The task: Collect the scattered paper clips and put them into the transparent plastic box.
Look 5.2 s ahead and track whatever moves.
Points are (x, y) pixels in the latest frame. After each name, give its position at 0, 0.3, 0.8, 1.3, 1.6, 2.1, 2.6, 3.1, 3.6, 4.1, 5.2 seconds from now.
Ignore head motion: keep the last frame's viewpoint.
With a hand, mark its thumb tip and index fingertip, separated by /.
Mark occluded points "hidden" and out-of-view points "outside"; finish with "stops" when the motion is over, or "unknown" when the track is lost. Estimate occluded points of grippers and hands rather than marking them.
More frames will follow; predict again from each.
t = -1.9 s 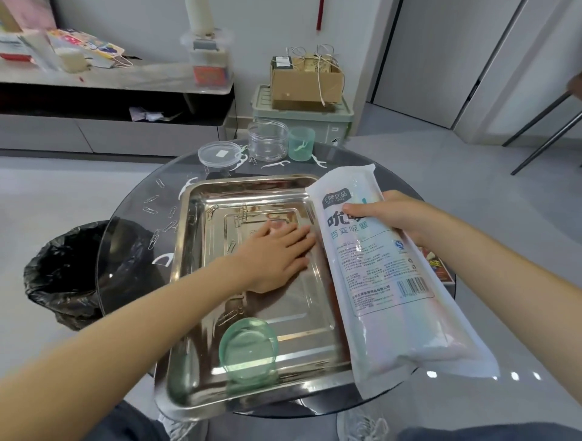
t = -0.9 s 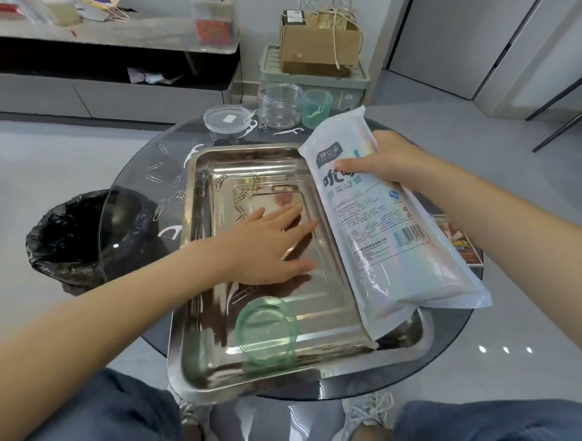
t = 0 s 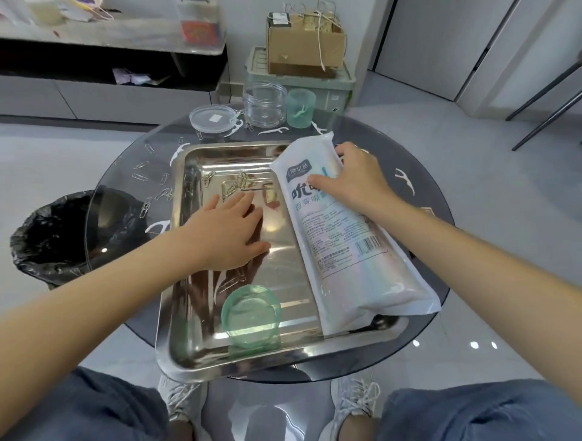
white bag of straws: (346, 235) (335, 241) (340, 230) (332, 221) stops
stainless steel tray: (273, 255) (275, 253) (282, 236) (285, 222) (281, 219) (279, 206) (284, 224) stops
transparent round plastic box: (265, 105) (265, 105) (265, 105) (265, 105) (265, 105) (258, 105) (234, 80) (193, 133) (155, 150) (174, 149) (176, 165)
bunch of metal paper clips: (236, 185) (236, 185) (236, 185) (236, 185) (236, 185) (236, 185) (236, 185) (236, 185) (236, 185) (236, 185) (222, 198)
left hand: (271, 241)/(265, 199) (212, 223)/(194, 197) (202, 210)/(204, 205) (206, 180)/(194, 152) (200, 159)/(195, 141) (197, 134)/(192, 126) (180, 134)/(177, 124) (183, 120)/(184, 119) (134, 116)/(132, 116) (152, 111)/(148, 114) (158, 132)/(156, 128)
right hand: (306, 176)/(331, 159) (330, 182)/(344, 178) (337, 205)/(352, 186) (340, 169)/(347, 156) (263, 118)/(266, 105) (261, 105)/(265, 105) (243, 91)/(244, 92) (225, 140)/(212, 131) (224, 201)/(232, 149) (227, 163)/(231, 171) (245, 199)/(240, 202)

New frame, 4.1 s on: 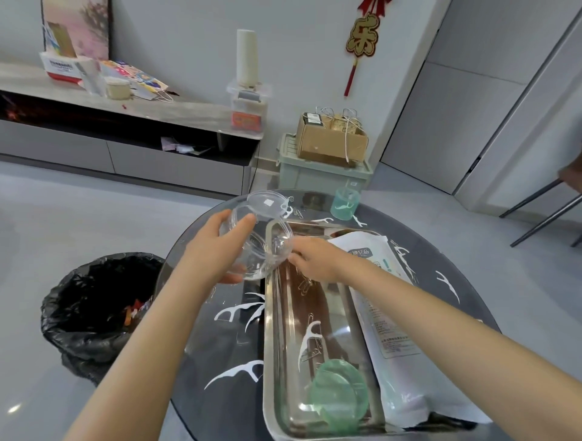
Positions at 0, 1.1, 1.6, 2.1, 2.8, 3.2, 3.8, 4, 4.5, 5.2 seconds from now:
transparent round plastic box: (256, 243) (271, 267) (277, 273) (274, 275) (268, 277) (285, 283) (272, 276) (273, 277) (279, 285) (271, 276)
bunch of metal paper clips: (303, 282) (299, 295) (320, 261) hidden hidden hidden hidden hidden hidden hidden
left hand: (251, 212)/(235, 207) (266, 238)/(256, 230) (268, 238)/(262, 244) (259, 237)/(259, 243) (249, 237)/(250, 242) (268, 244)/(267, 255) (246, 246)/(249, 255) (249, 245)/(249, 255) (261, 252)/(259, 266) (246, 248)/(248, 258)
right hand: (290, 253)/(290, 259) (307, 292)/(299, 292) (323, 261)/(321, 260) (327, 253)/(314, 243) (325, 292)/(310, 293) (319, 259)/(310, 256) (304, 312)/(322, 305) (323, 301)/(314, 299) (326, 267)/(322, 263) (331, 310)/(299, 296)

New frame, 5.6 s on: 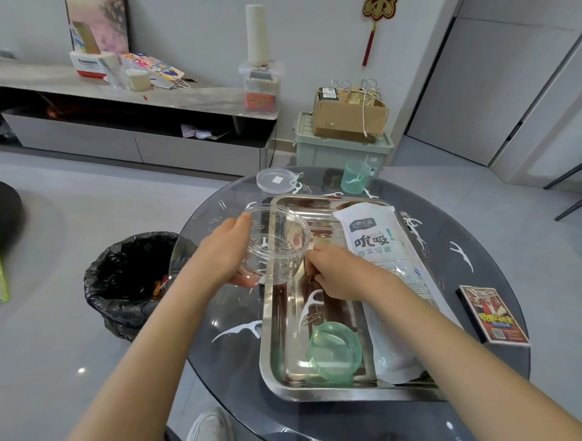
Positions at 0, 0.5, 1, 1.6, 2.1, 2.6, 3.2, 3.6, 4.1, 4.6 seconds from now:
transparent round plastic box: (275, 244) (284, 248) (268, 245) (274, 246) (267, 245) (277, 252) (269, 258) (274, 259) (261, 265) (261, 265)
green plastic cup: (335, 351) (335, 351) (335, 351) (335, 351) (335, 351) (335, 351) (335, 351) (335, 351) (334, 350) (333, 311)
left hand: (248, 215)/(252, 225) (260, 223)/(264, 232) (241, 215)/(247, 227) (249, 216)/(251, 224) (243, 214)/(247, 228) (254, 222)/(259, 238) (244, 222)/(251, 232) (249, 225)/(257, 237) (237, 228)/(243, 245) (236, 226)/(245, 239)
right hand: (320, 270)/(310, 273) (304, 227)/(295, 222) (318, 302)/(309, 288) (303, 326)/(304, 293) (317, 294)/(312, 288) (305, 221)/(300, 217) (324, 281)/(327, 286) (297, 232)/(288, 230) (339, 321)/(331, 323) (343, 294)/(327, 301)

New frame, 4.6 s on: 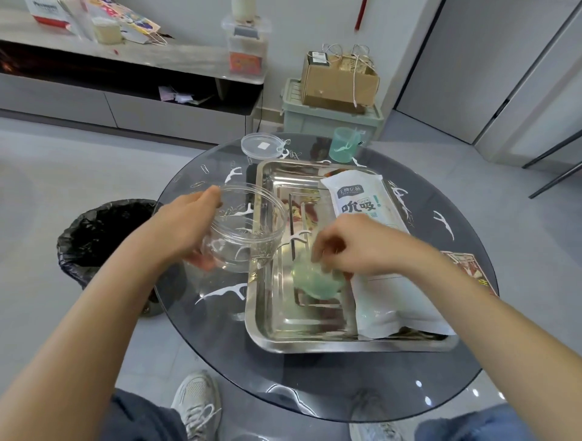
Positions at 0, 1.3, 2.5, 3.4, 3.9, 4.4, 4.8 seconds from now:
transparent round plastic box: (246, 227) (271, 230) (361, 216) (371, 239) (366, 225) (368, 225) (366, 229)
green plastic cup: (318, 273) (316, 260) stops
left hand: (219, 185)/(229, 201) (244, 192)/(253, 209) (342, 176)/(346, 193) (357, 185)/(349, 201) (349, 193)/(350, 206) (352, 189)/(349, 202) (350, 195)/(349, 208)
right hand: (329, 257)/(312, 263) (326, 213)/(321, 216) (410, 240)/(395, 239) (399, 204)/(387, 196) (401, 239)/(384, 223) (410, 284)/(393, 257) (415, 251)/(418, 257)

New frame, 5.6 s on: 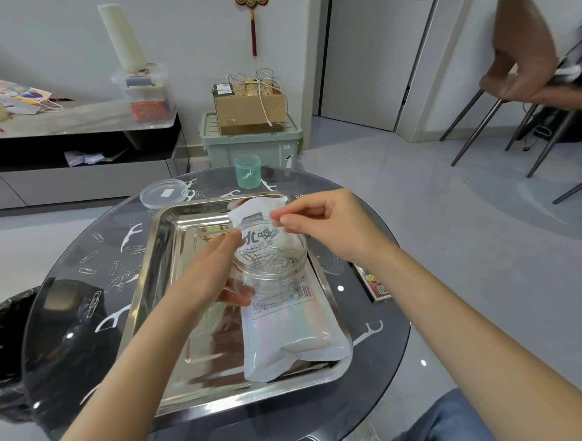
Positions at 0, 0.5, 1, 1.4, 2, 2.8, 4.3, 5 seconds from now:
right hand: (283, 221)/(275, 213) (319, 257)/(314, 253) (330, 248)/(310, 256) (310, 252)/(311, 259) (329, 239)/(326, 238) (317, 250)/(318, 257) (342, 252)/(338, 257) (290, 200)/(283, 203)

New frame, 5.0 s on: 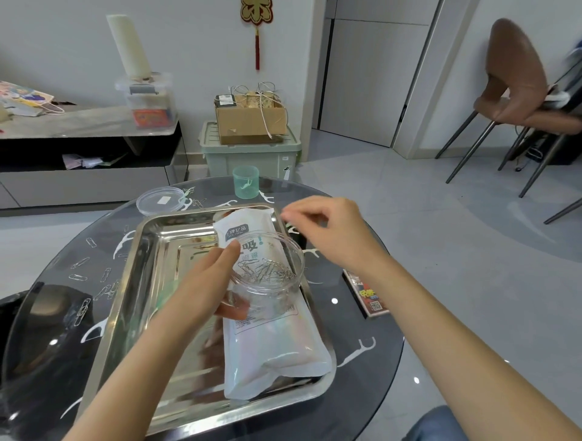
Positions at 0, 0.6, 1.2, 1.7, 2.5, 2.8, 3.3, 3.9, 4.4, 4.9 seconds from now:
transparent round plastic box: (266, 273) (256, 268) (259, 272) (261, 273) (260, 272) (259, 271) (255, 262) (248, 250) (251, 253) (253, 252)
left hand: (237, 238)/(243, 248) (229, 236)/(241, 250) (230, 241)/(239, 253) (231, 237)/(239, 251) (230, 236)/(236, 249) (231, 236)/(236, 247) (223, 230)/(231, 243) (221, 219)/(228, 230) stops
right hand: (286, 214)/(280, 216) (310, 257)/(303, 256) (310, 261)/(304, 265) (308, 263)/(310, 265) (309, 272)/(312, 270) (321, 268)/(325, 267) (304, 214)/(294, 214) (294, 234)/(292, 242) (300, 240)/(295, 243) (277, 192)/(271, 192)

